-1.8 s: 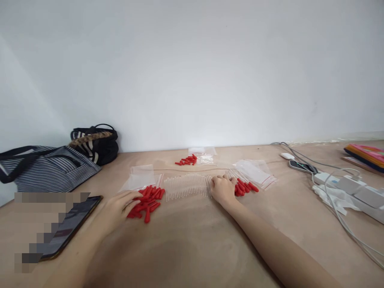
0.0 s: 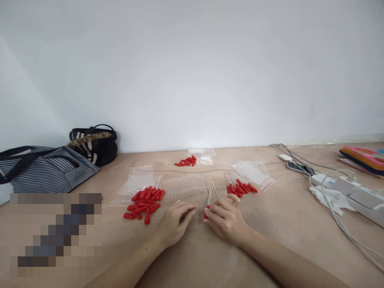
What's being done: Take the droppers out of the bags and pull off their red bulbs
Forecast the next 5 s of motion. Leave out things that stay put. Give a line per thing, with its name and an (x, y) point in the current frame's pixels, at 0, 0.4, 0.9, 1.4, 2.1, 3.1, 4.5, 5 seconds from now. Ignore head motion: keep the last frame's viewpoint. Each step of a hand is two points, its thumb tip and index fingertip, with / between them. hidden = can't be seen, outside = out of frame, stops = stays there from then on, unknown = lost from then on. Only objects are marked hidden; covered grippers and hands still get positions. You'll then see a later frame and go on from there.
red rubber bulb: (206, 213) (200, 221) (196, 216) (198, 215) (186, 202) (152, 200) hidden hidden
clear glass dropper tube: (209, 197) (206, 204) (207, 213) (205, 215) (218, 183) (216, 187) hidden hidden
red rubber bulb: hidden hidden hidden hidden hidden hidden (197, 217) (191, 211)
clear glass dropper tube: hidden hidden hidden hidden hidden hidden (190, 197) (202, 209)
left hand: (193, 212)/(199, 210) (198, 216)/(197, 216) (196, 216)/(196, 220) (197, 213)/(200, 212) (182, 205)/(189, 199) (157, 200)/(157, 198) (196, 211)/(198, 217) (193, 213)/(195, 214)
right hand: (205, 216)/(205, 214) (202, 223)/(200, 218) (207, 214)/(203, 210) (208, 213)/(202, 212) (223, 187)/(219, 187) (220, 182)/(220, 186) (197, 221)/(201, 225) (204, 216)/(200, 207)

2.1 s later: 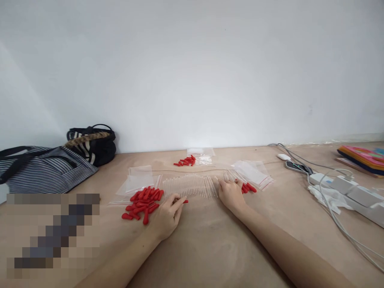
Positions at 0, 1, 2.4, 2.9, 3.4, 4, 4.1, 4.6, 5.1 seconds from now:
red rubber bulb: (185, 202) (151, 200) hidden hidden hidden hidden hidden hidden hidden
red rubber bulb: hidden hidden (196, 217) (190, 211) (196, 216) (195, 220) (195, 219) (190, 208) (144, 185)
clear glass dropper tube: hidden hidden (189, 196) (201, 209) (203, 216) (202, 220) (202, 219) (220, 186) (214, 183)
left hand: (181, 205)/(188, 199) (156, 200)/(156, 198) (195, 211)/(197, 216) (192, 213)/(194, 214) (196, 215)/(195, 218) (193, 218)/(193, 223) (193, 218)/(194, 223) (187, 211)/(193, 208) (145, 189)/(143, 186)
right hand: (222, 186)/(218, 186) (220, 181)/(219, 186) (196, 221)/(201, 225) (203, 216)/(199, 207) (206, 215)/(205, 219) (207, 219)/(206, 222) (207, 219)/(205, 222) (224, 187)/(219, 184) (217, 181)/(218, 186)

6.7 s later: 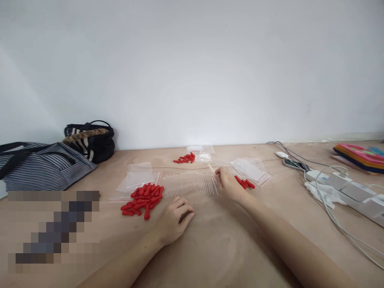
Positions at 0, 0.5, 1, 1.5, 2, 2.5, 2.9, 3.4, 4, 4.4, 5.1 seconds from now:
red rubber bulb: (211, 199) (197, 210) (193, 210) (195, 214) (184, 206) (187, 205) (131, 189) hidden hidden hidden hidden
clear glass dropper tube: (217, 191) (210, 207) (200, 210) (201, 214) (209, 207) (219, 180) (218, 181) (219, 183) hidden hidden hidden
red rubber bulb: hidden hidden hidden hidden hidden hidden hidden hidden (235, 188) (236, 188) (191, 207)
clear glass dropper tube: hidden hidden hidden hidden hidden hidden hidden hidden (231, 175) (228, 169) (204, 204)
left hand: (192, 212)/(194, 216) (197, 217)/(200, 207) (193, 211)/(194, 212) (192, 213)/(190, 220) (184, 207)/(186, 215) (183, 206)/(189, 206) (131, 191)/(128, 192) unknown

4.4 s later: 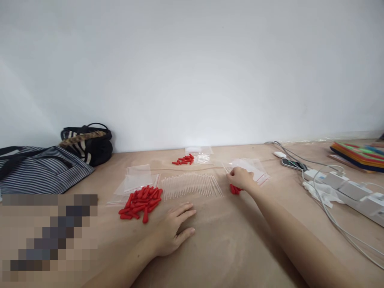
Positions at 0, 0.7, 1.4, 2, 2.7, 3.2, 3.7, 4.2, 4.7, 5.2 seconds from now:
red rubber bulb: (235, 189) (190, 209) (197, 214) (188, 207) (176, 201) (149, 194) hidden hidden hidden hidden
clear glass dropper tube: (227, 170) (203, 206) (204, 214) (218, 185) (218, 185) (217, 188) hidden hidden hidden hidden
red rubber bulb: hidden hidden hidden hidden hidden hidden (233, 186) (219, 194) (201, 203) (187, 209)
clear glass dropper tube: hidden hidden hidden hidden hidden hidden (228, 177) (225, 180) (191, 192) (201, 201)
left hand: (192, 230)/(197, 213) (189, 211)/(194, 209) (195, 215)/(200, 214) (187, 208)/(192, 207) (175, 204)/(177, 199) (154, 195)/(152, 197) (188, 221)/(192, 212) (186, 220)/(191, 207) (192, 210)/(195, 202) (192, 208)/(195, 210)
right hand: (229, 178)/(231, 185) (208, 203)/(206, 200) (205, 214)/(202, 217) (222, 190)/(216, 184) (220, 185)/(219, 189) (234, 181)/(234, 184) (228, 185)/(236, 189) (230, 185)/(233, 188) (205, 199)/(209, 205) (201, 211)/(200, 206)

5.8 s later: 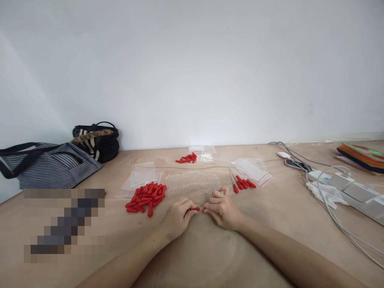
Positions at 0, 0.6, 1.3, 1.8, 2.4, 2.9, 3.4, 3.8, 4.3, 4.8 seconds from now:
red rubber bulb: (196, 209) (191, 206) (146, 180) (135, 195) (147, 228) stops
clear glass dropper tube: (203, 209) (204, 205) (220, 184) (221, 185) (223, 186) hidden hidden hidden hidden hidden
red rubber bulb: hidden hidden hidden hidden (237, 183) (222, 193) (203, 205) (192, 202) (196, 206) (190, 205)
clear glass dropper tube: hidden hidden hidden hidden (233, 174) (222, 174) (200, 189) (205, 198) (204, 206) (204, 204)
left hand: (195, 209)/(196, 215) (191, 207)/(192, 213) (148, 186)/(150, 182) (140, 193)/(139, 193) (190, 215)/(195, 214) (182, 201)/(186, 202) (205, 211)/(203, 208) (192, 204)/(195, 204) (196, 207)/(200, 211) (190, 205)/(193, 209)
right hand: (205, 208)/(206, 214) (211, 204)/(211, 210) (224, 185)/(222, 187) (227, 183)/(224, 183) (232, 183)/(238, 189) (226, 182)/(228, 190) (203, 199)/(207, 215) (205, 202)/(203, 192) (207, 205)/(205, 206) (211, 203)/(209, 207)

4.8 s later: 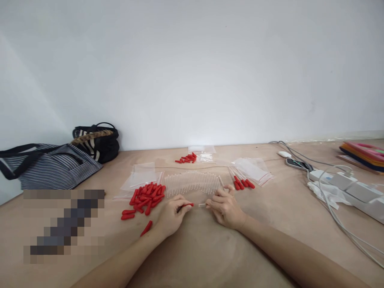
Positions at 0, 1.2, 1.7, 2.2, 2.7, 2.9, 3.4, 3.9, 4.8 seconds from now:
red rubber bulb: (146, 228) (140, 219) stops
red rubber bulb: (189, 206) (141, 195) hidden hidden hidden hidden hidden hidden hidden
clear glass dropper tube: (204, 205) (224, 185) (224, 185) hidden hidden hidden hidden hidden hidden
red rubber bulb: hidden (236, 177) (237, 177) (209, 196) (192, 207) (196, 209) (197, 211) (188, 202) (141, 181)
clear glass dropper tube: hidden (231, 170) (230, 171) (219, 188) (207, 205) (204, 209) (204, 210) (224, 178) (225, 184)
left hand: (189, 206)/(193, 210) (147, 192)/(148, 190) (174, 208)/(179, 209) (198, 214)/(203, 205) (193, 207)/(197, 207) (196, 211)/(200, 210) (192, 209)/(194, 215) (185, 204)/(192, 200) (141, 184)/(140, 184)
right hand: (211, 204)/(209, 207) (235, 177)/(236, 179) (236, 176)/(238, 181) (211, 192)/(210, 193) (211, 205)/(209, 195) (204, 210)/(201, 208) (207, 209)/(210, 216) (227, 182)/(223, 183) (238, 181)/(236, 184)

